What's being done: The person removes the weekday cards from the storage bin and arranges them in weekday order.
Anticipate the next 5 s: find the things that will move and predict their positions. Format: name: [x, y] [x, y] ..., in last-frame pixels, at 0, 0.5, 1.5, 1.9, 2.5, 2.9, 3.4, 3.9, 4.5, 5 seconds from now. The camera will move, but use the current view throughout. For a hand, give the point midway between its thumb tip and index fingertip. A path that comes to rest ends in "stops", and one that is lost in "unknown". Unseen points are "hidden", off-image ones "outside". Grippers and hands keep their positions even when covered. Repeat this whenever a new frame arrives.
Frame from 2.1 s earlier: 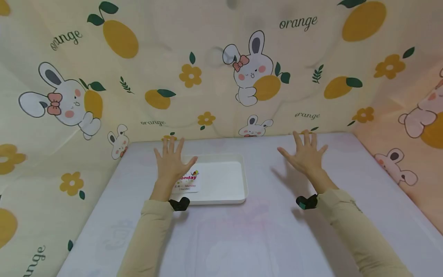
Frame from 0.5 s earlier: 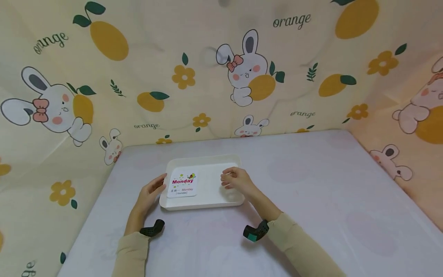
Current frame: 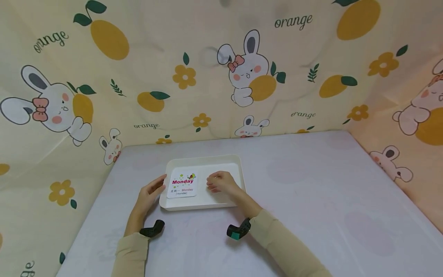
Monday card: [182, 185] [182, 185] [182, 184] [182, 184] [183, 182] [183, 182] [185, 182] [187, 181] [194, 177] [204, 170]
right hand: [212, 179] [205, 179] [200, 181] [198, 181] [199, 179] [199, 178] [201, 178] [205, 179] [212, 175] [222, 168]

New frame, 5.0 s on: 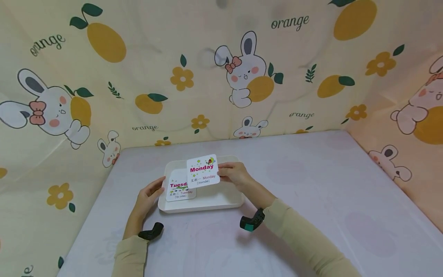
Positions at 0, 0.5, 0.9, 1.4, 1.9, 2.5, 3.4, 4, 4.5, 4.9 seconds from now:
Monday card: [203, 172] [215, 168] [224, 164] [235, 158] [245, 153] [255, 154] [257, 161] stops
right hand: [220, 169] [233, 167] [242, 162] [252, 158] [263, 153] [273, 154] [274, 159] stops

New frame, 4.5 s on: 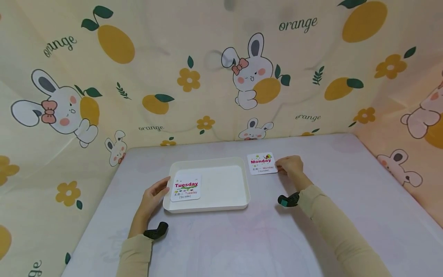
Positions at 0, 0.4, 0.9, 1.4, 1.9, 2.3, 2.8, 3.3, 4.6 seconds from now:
right hand: [282, 162] [283, 162] [266, 165] [249, 171] [235, 179] [223, 183] [214, 184] [209, 185] [205, 185]

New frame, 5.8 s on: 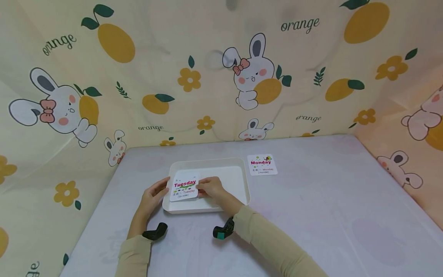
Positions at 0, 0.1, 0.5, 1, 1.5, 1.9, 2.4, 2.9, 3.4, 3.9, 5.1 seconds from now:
Tuesday card: [184, 188] [184, 188] [185, 188] [188, 187] [194, 183] [199, 181] [209, 181] [216, 184] [228, 178] [240, 173] [260, 166]
right hand: [200, 185] [200, 185] [201, 185] [205, 184] [211, 181] [216, 180] [226, 179] [234, 181] [247, 176] [258, 172] [276, 165]

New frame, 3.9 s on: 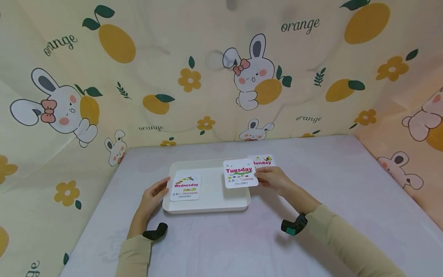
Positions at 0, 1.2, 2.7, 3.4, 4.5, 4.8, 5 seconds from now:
Tuesday card: [240, 173] [259, 166] [285, 162] [292, 162] stops
right hand: [258, 173] [277, 165] [301, 162] [311, 161] stops

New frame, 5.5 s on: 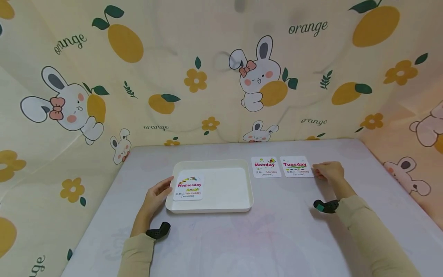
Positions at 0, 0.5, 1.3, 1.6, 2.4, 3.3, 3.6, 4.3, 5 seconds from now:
right hand: [319, 167] [306, 168] [276, 177] [266, 179] [244, 181] [221, 187] [215, 188] [209, 188] [207, 187]

